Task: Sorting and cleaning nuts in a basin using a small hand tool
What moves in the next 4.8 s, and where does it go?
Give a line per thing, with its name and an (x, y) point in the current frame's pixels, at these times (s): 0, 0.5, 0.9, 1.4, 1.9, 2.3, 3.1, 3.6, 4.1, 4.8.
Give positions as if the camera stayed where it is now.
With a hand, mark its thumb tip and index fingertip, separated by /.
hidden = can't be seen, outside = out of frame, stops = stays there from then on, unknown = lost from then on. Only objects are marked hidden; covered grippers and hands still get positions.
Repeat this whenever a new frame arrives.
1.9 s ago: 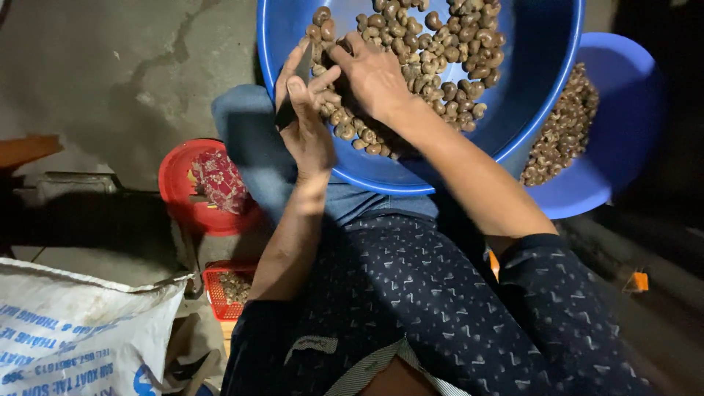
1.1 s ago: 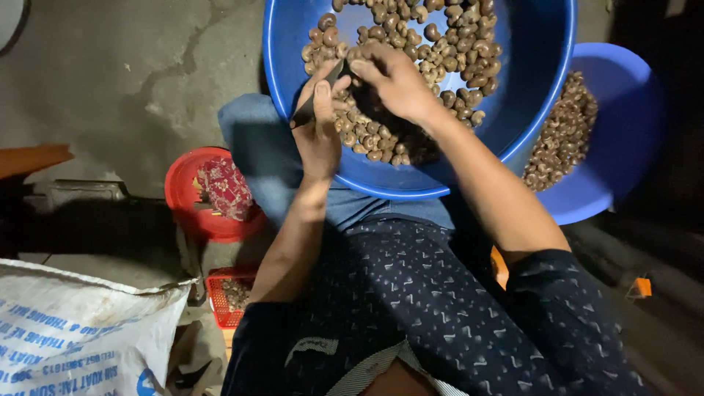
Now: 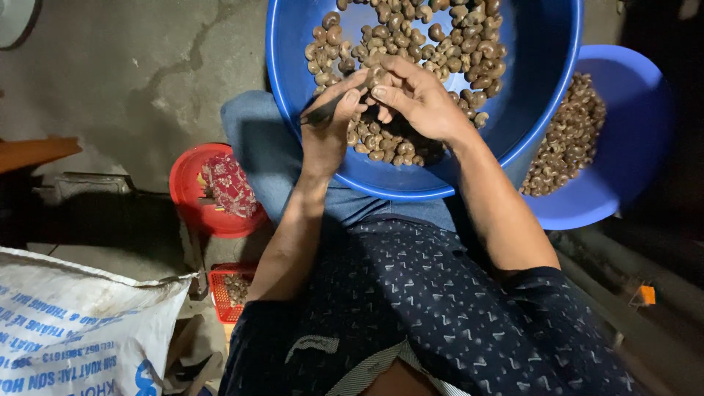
brown cashew nut: (377, 77) (379, 76) (377, 80) (378, 84) (377, 85) (376, 86) (372, 78) (373, 83) (375, 83) (590, 68)
right hand: (377, 92)/(370, 63) (376, 93)/(371, 59) (374, 96)/(375, 65) (368, 98)/(381, 69) (368, 99)/(384, 74) (366, 101)/(383, 77) (375, 88)/(370, 78) (373, 96)/(368, 64) (377, 99)/(372, 64) (573, 64)/(607, 38)

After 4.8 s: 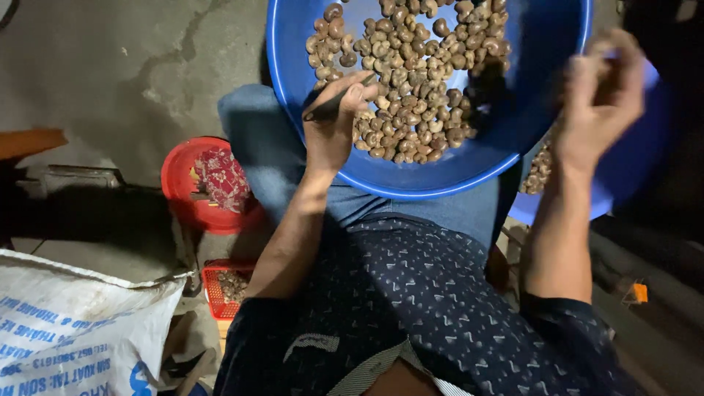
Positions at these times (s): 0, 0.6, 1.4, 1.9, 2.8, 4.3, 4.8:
small dark knife: (334, 100) (345, 113) (307, 103) (310, 91) (310, 104) (296, 105) (297, 105)
left hand: (359, 92)/(366, 74) (378, 109)/(386, 90) (328, 97)/(323, 67) (315, 80)/(316, 58) (331, 83)/(335, 62) (320, 91)/(321, 73) (321, 87)/(322, 69)
right hand: (578, 60)/(614, 33) (626, 91)/(648, 77) (336, 30)/(326, 24) (323, 41)/(314, 19) (353, 63)/(341, 62) (355, 76)/(352, 56) (356, 77)/(353, 50)

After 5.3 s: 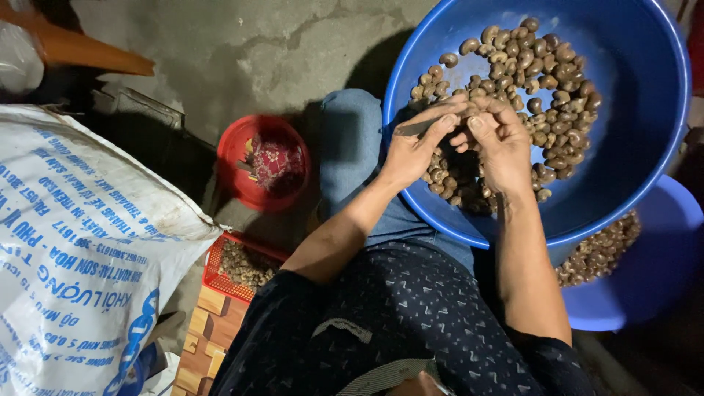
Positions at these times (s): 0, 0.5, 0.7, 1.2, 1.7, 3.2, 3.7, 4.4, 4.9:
right hand: (477, 119)/(479, 99) (475, 121)/(477, 104) (473, 123)/(477, 104) (472, 123)/(477, 104) (471, 123)/(476, 105) (469, 118)/(468, 119) (477, 114)/(469, 120) (481, 117)/(474, 115) (594, 138)/(605, 129)

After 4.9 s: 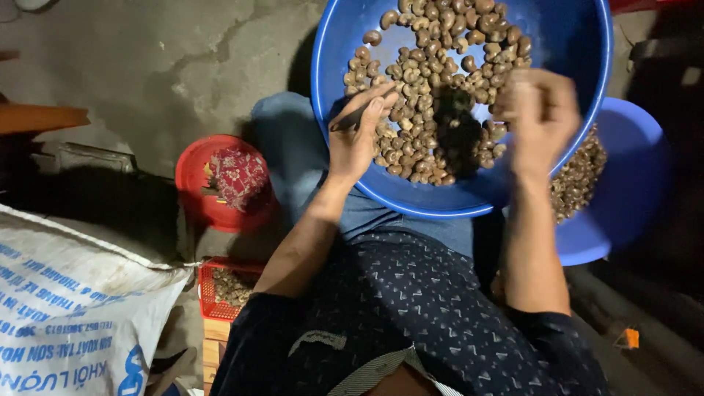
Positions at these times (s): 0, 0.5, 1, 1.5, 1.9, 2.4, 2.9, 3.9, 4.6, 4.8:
small dark knife: (356, 114) (341, 113) (333, 104) (334, 105) (341, 104) (362, 108) (366, 110) (364, 111) (347, 124) (354, 107)
left hand: (378, 104)/(389, 88) (355, 100)/(369, 71) (340, 106)/(329, 70) (347, 98)/(339, 67) (352, 100)/(346, 70) (375, 103)/(385, 82) (384, 106)/(396, 88) (382, 105)/(394, 89) (372, 114)/(379, 98) (373, 102)/(380, 81)
right hand: (517, 86)/(525, 74) (629, 144)/(631, 144) (428, 101)/(429, 91) (371, 100)/(356, 91) (383, 111)/(382, 94) (403, 94)/(394, 84) (408, 93)/(404, 74) (407, 96)/(414, 74) (398, 104)/(396, 82) (397, 91)/(394, 78)

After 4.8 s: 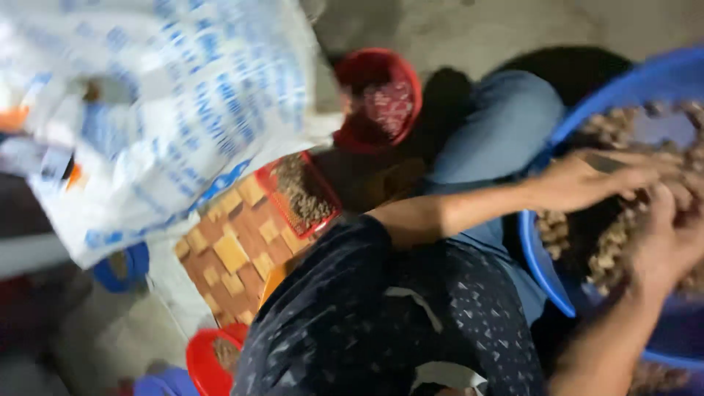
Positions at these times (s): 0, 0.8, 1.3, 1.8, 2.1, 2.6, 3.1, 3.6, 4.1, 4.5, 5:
small dark knife: (611, 164) (627, 168) (620, 169) (616, 180) (620, 185) (623, 179) (625, 175) (628, 181) stops
left hand: (640, 179)/(665, 170) (639, 181)/(661, 177) (634, 184)/(653, 181) (634, 197)/(657, 197) (638, 209)/(669, 191) (657, 194)/(683, 190) (660, 186)/(676, 176) (660, 191)/(673, 185) (650, 197)/(664, 191) (655, 198)/(670, 192) (648, 193)/(663, 186)
right hand: (659, 190)/(674, 179) (650, 189)/(656, 191) (640, 189)/(647, 187) (656, 202)/(647, 189) (683, 213)/(661, 198) (684, 207)/(664, 201) outside outside outside outside outside

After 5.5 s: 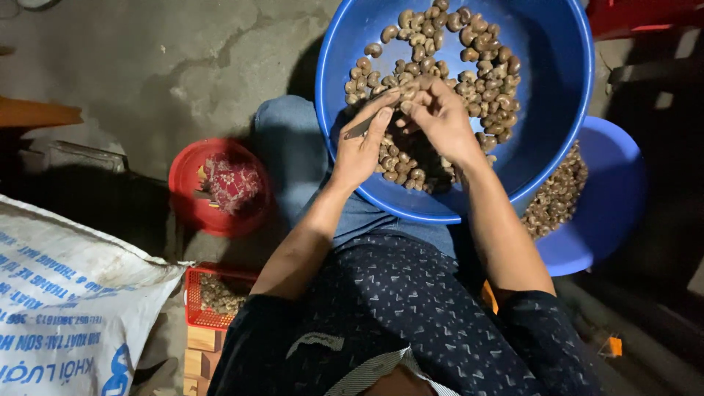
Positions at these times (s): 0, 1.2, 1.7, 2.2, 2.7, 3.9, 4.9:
right hand: (408, 108)/(409, 88) (407, 108)/(402, 90) (407, 111)/(403, 89) (407, 111)/(401, 93) (406, 112)/(401, 91) (407, 112)/(402, 87) (409, 115)/(400, 100)

